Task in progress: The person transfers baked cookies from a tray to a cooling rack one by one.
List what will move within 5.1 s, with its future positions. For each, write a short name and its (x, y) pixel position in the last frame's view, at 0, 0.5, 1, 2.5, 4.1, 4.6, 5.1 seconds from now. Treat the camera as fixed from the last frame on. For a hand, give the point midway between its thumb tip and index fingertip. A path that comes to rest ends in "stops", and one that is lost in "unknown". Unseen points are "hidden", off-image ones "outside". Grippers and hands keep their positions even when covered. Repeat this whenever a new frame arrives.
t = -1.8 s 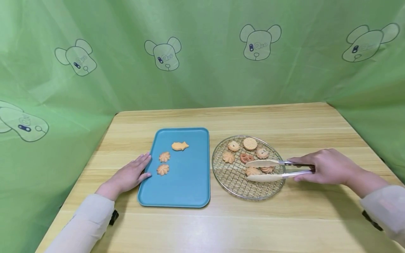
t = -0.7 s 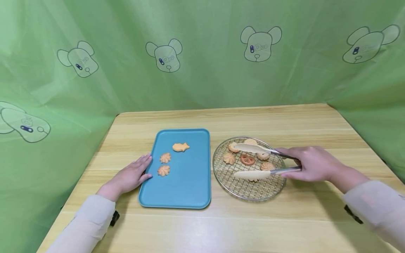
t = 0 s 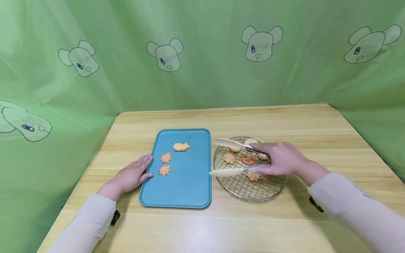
metal tongs with cream tips: (246, 158) (228, 155) (213, 156) (189, 167) (202, 160) (219, 156) (235, 156)
flower-shaped swirl cookie: (165, 170) (165, 170) (165, 170) (165, 170) (177, 161) (193, 157) (208, 155)
right hand: (261, 157) (244, 153) (228, 155) (204, 166) (217, 160) (236, 157) (252, 156)

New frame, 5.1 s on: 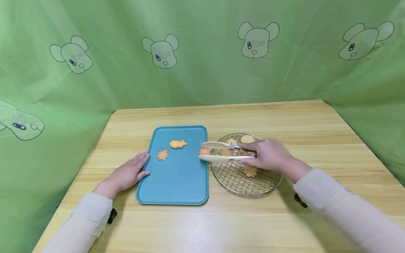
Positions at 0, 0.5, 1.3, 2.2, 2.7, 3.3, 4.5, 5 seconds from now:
metal tongs with cream tips: (232, 153) (245, 156) (268, 162) (293, 172) (299, 175) (298, 173) (261, 159) (239, 154)
flower-shaped swirl cookie: (205, 153) (218, 156) (239, 163) (259, 173) (264, 177) (263, 179) stops
right hand: (249, 153) (264, 156) (287, 163) (313, 172) (318, 175) (317, 173) (277, 157) (255, 152)

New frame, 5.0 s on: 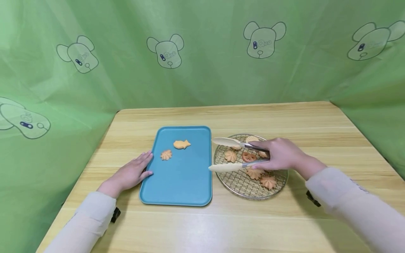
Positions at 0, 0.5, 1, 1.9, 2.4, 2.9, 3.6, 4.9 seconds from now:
metal tongs with cream tips: (244, 155) (226, 151) (213, 146) (202, 142) (201, 144) (202, 145) (211, 140) (247, 157)
fish-shaped cookie: (182, 145) (182, 145) (182, 145) (182, 145) (182, 145) (184, 144) (193, 138) (222, 155)
right hand: (260, 154) (242, 150) (228, 145) (216, 142) (214, 144) (217, 146) (228, 141) (267, 159)

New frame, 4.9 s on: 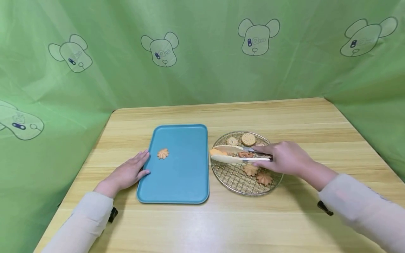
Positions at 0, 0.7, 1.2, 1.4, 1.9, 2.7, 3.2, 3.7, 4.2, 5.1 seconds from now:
metal tongs with cream tips: (242, 155) (253, 163) (255, 164) (255, 165) (253, 156) (233, 149) (218, 147) (207, 147) (196, 148) (183, 153)
fish-shaped cookie: (218, 153) (228, 163) (230, 164) (231, 165) (231, 169) stops
right hand: (263, 156) (272, 162) (274, 164) (274, 163) (272, 156) (252, 149) (236, 146) (224, 145) (212, 147) (198, 151)

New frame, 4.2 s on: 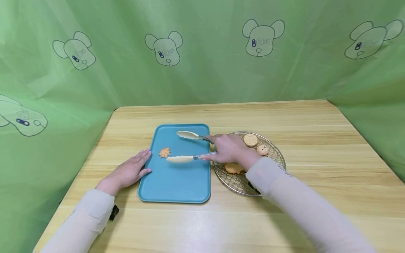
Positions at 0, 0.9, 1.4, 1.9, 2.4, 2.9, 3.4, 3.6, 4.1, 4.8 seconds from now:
metal tongs with cream tips: (198, 148) (185, 153) (185, 153) (186, 153) (192, 149) (203, 151) (220, 156) (227, 157) (244, 160) (268, 167)
flower-shaped swirl cookie: (165, 153) (165, 153) (165, 152) (166, 152) (170, 146) (178, 150) (194, 156) (200, 157) (215, 160) (237, 168)
right hand: (214, 146) (200, 151) (201, 153) (202, 153) (209, 149) (222, 152) (240, 156) (246, 157) (264, 160) (287, 167)

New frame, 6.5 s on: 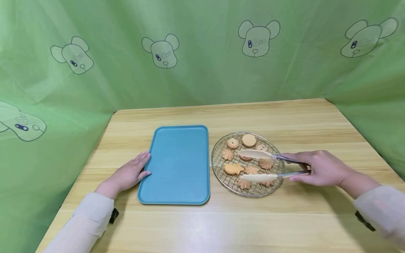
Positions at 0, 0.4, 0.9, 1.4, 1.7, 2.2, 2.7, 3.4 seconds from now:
metal tongs with cream tips: (276, 167) (269, 159) (268, 148) (278, 144) (287, 140) (298, 139) (302, 144) hidden
right hand: (294, 167) (286, 160) (285, 149) (292, 143) (301, 141) (311, 140) (315, 146) unknown

